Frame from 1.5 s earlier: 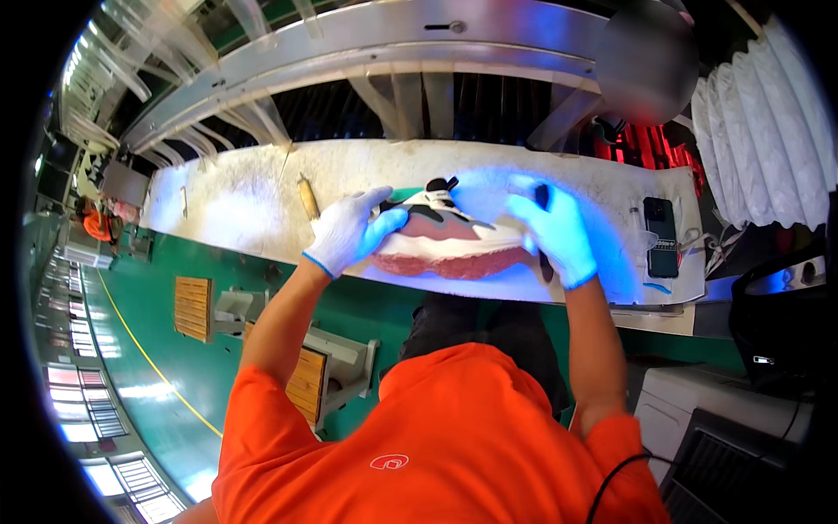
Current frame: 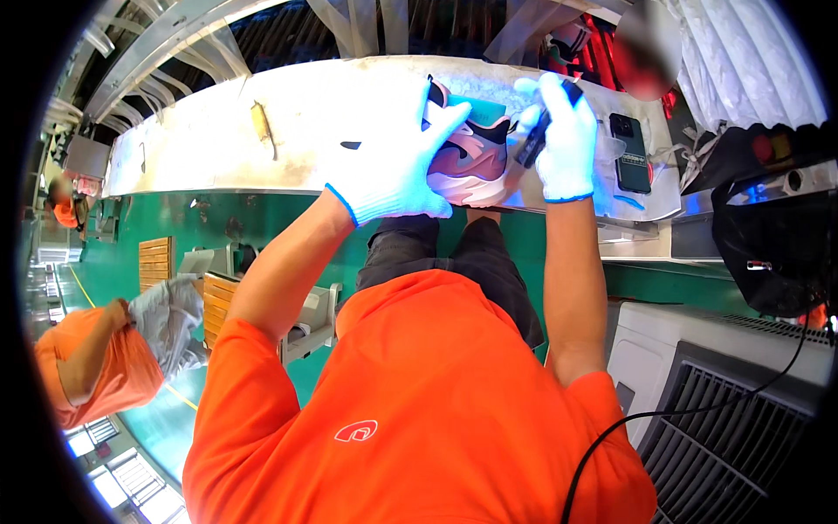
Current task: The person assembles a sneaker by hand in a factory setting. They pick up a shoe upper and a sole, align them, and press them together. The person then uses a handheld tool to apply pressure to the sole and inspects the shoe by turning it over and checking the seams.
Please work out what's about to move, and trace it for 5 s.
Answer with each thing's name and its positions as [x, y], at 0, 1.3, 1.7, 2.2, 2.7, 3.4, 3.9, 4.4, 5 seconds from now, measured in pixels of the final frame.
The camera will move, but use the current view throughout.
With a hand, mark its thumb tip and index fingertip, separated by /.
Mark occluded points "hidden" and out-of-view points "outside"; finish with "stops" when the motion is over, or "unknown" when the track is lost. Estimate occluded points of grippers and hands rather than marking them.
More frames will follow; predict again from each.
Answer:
pink and white sneaker with attached sole on teal last: [443, 147] [454, 152] [450, 153] [445, 165] [440, 167] [438, 175] [435, 181] [440, 169] [437, 181]
black-handled blade tool: [545, 127] [522, 139] [550, 180] [514, 191] [507, 188] [504, 205] [507, 200] [529, 210] [503, 200]
left hand: [442, 201]/[465, 105] [458, 198]/[468, 118] [459, 205]/[465, 129] [451, 217]/[462, 143] [431, 206]/[402, 110] [454, 210]/[410, 130] [450, 220]/[416, 151] [446, 215]/[408, 119] [449, 220]/[411, 141]
right hand: [550, 75]/[533, 82] [584, 105]/[543, 112] [504, 180]/[542, 143] [463, 206]/[506, 160] [458, 207]/[489, 165] [457, 221]/[476, 184] [468, 227]/[478, 202] [546, 153]/[525, 158] [497, 151]/[494, 158]

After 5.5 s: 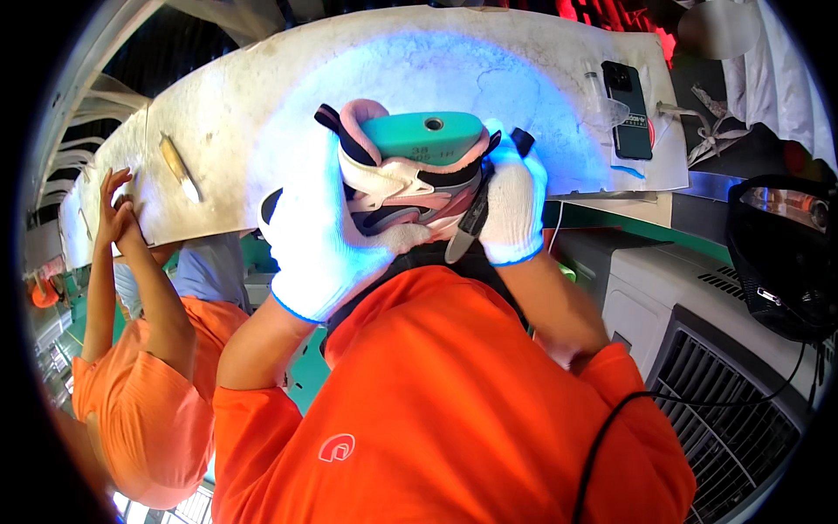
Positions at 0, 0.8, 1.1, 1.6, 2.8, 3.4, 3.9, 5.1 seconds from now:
pink and white sneaker with attached sole on teal last: [393, 183] [377, 186] [371, 175] [370, 231] [369, 222] [354, 168] [354, 137] [360, 143]
black-handled blade tool: [484, 199] [469, 177] [458, 169] [431, 158] [465, 50] [533, 95] stops
left hand: [420, 230]/[364, 130] [385, 236]/[336, 136] [381, 219]/[345, 130] [353, 259]/[352, 243] [378, 271]/[354, 207] [355, 194]/[325, 134] [269, 205]/[256, 124] [353, 191]/[295, 108]
right hand: [491, 130]/[476, 136] [468, 108]/[447, 122] [438, 112]/[421, 120] [394, 165]/[402, 175] [442, 55]/[472, 27] [385, 209]/[382, 129] [407, 129]/[404, 96] [396, 137]/[394, 103]

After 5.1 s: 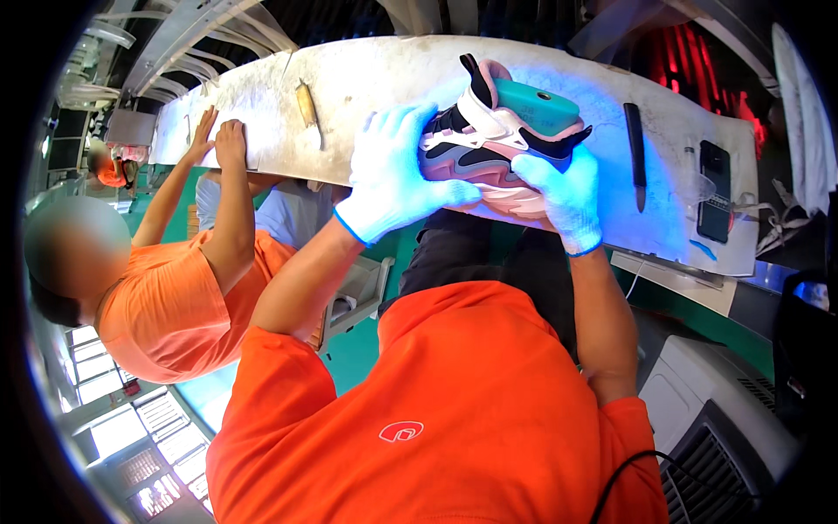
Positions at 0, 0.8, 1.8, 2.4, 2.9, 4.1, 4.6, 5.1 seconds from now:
pink and white sneaker with attached sole on teal last: [487, 151] [502, 143] [517, 115] [501, 108] [500, 125] hidden hidden hidden
black-handled blade tool: [636, 155] [636, 155] [595, 190] [563, 211] [627, 179] [632, 194] stops
left hand: [468, 190]/[442, 101] [500, 182]/[471, 114] [492, 153]/[502, 68] [486, 138]/[499, 68] [487, 153]/[490, 86] [422, 113]/[407, 97] [421, 114]/[407, 101] [414, 114]/[400, 102]
right hand: [520, 155]/[523, 128] [521, 156]/[526, 129] [590, 162]/[598, 178] [556, 167]/[562, 181] [618, 137]/[646, 124] unknown

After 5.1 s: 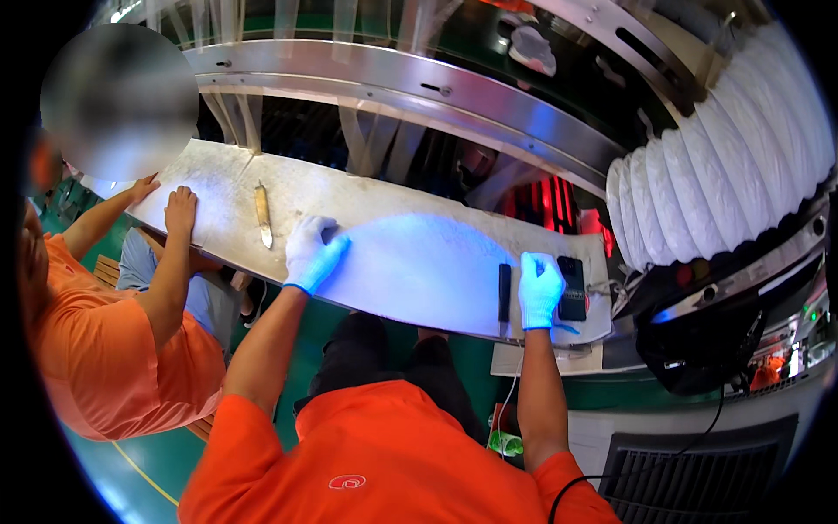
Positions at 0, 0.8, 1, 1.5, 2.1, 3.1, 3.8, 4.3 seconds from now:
black and white shoe upper on teal last: hidden hidden hidden hidden hidden hidden [497, 215] [416, 240]
left hand: [343, 239]/[332, 227] [338, 239]/[328, 229] [337, 238]/[327, 228] [336, 237]/[328, 228] [333, 239]/[325, 229] [337, 246]/[330, 241] [347, 235]/[336, 231] [428, 267]/[396, 217]
right hand: [519, 257]/[527, 256] [511, 267]/[514, 268] [511, 268]/[515, 269] [535, 275]/[543, 268] [545, 254]/[558, 248] [567, 209]/[575, 198] [517, 215]/[502, 214] [492, 285]/[513, 265]

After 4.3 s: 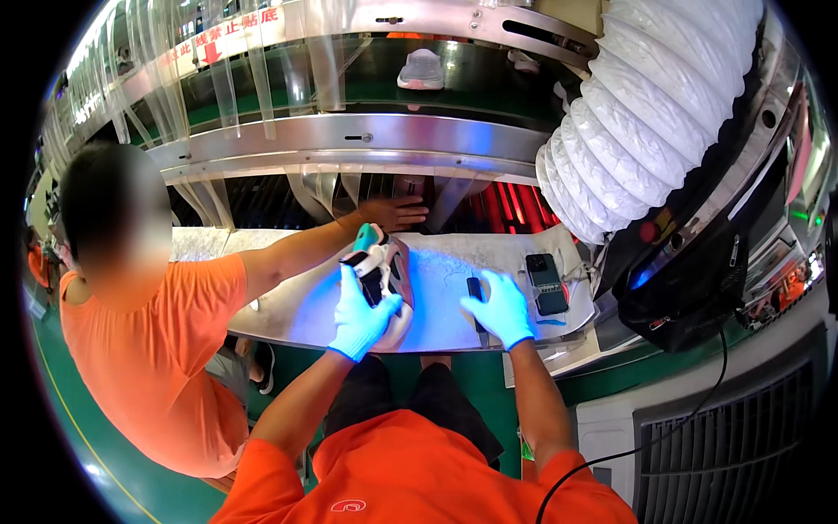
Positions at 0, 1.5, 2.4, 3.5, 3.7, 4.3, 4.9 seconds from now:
black and white shoe upper on teal last: [381, 278] [391, 289] [391, 289] [375, 316] [377, 319] [385, 288] [422, 318]
white and pink shoe sole: hidden hidden [508, 99] [429, 310] [430, 319] [434, 310] [443, 376]
left hand: [396, 299]/[358, 261] [473, 86]/[465, 65] [484, 112]/[479, 104] [393, 335]/[357, 298] [392, 346]/[357, 309] [389, 330]/[394, 303] [431, 353]/[419, 340]
right hand: [465, 301]/[481, 277] [461, 292]/[467, 284] [463, 288]/[467, 283] [447, 320]/[453, 298] [444, 345]/[458, 323] [452, 351]/[451, 335] [465, 359]/[467, 331]

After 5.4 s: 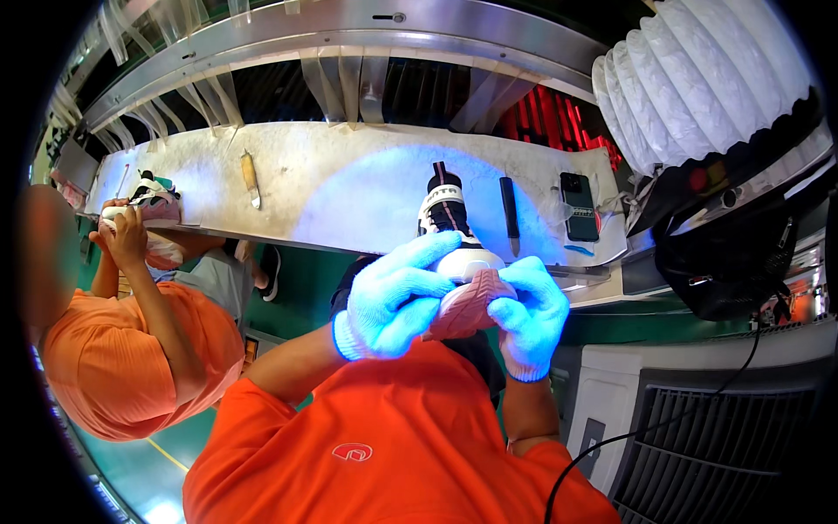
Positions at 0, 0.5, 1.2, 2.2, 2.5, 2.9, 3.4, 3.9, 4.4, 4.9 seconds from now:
black and white shoe upper on teal last: [452, 233] [442, 243] [441, 241] [451, 244] [453, 243] [449, 248] [455, 251] [452, 245] [451, 238] [441, 243]
white and pink shoe sole: [465, 308] [444, 316] [453, 309] [462, 311] [458, 308] [453, 319] [446, 314] [437, 303] [437, 295] [422, 303]
left hand: [443, 309]/[446, 283] [434, 328]/[418, 306] [444, 316]/[423, 306] [455, 315]/[430, 308] [445, 316]/[427, 276] [431, 315]/[441, 269] [441, 326]/[446, 268] [429, 324]/[430, 257] [428, 321]/[434, 254] [413, 326]/[426, 263]
right hand: [486, 304]/[492, 277] [446, 320]/[464, 304] [452, 313]/[474, 302] [459, 315]/[479, 303] [452, 316]/[473, 302] [434, 324]/[458, 307] [438, 320]/[464, 292] [439, 309]/[473, 260] [435, 306]/[472, 255] [417, 313]/[448, 265]

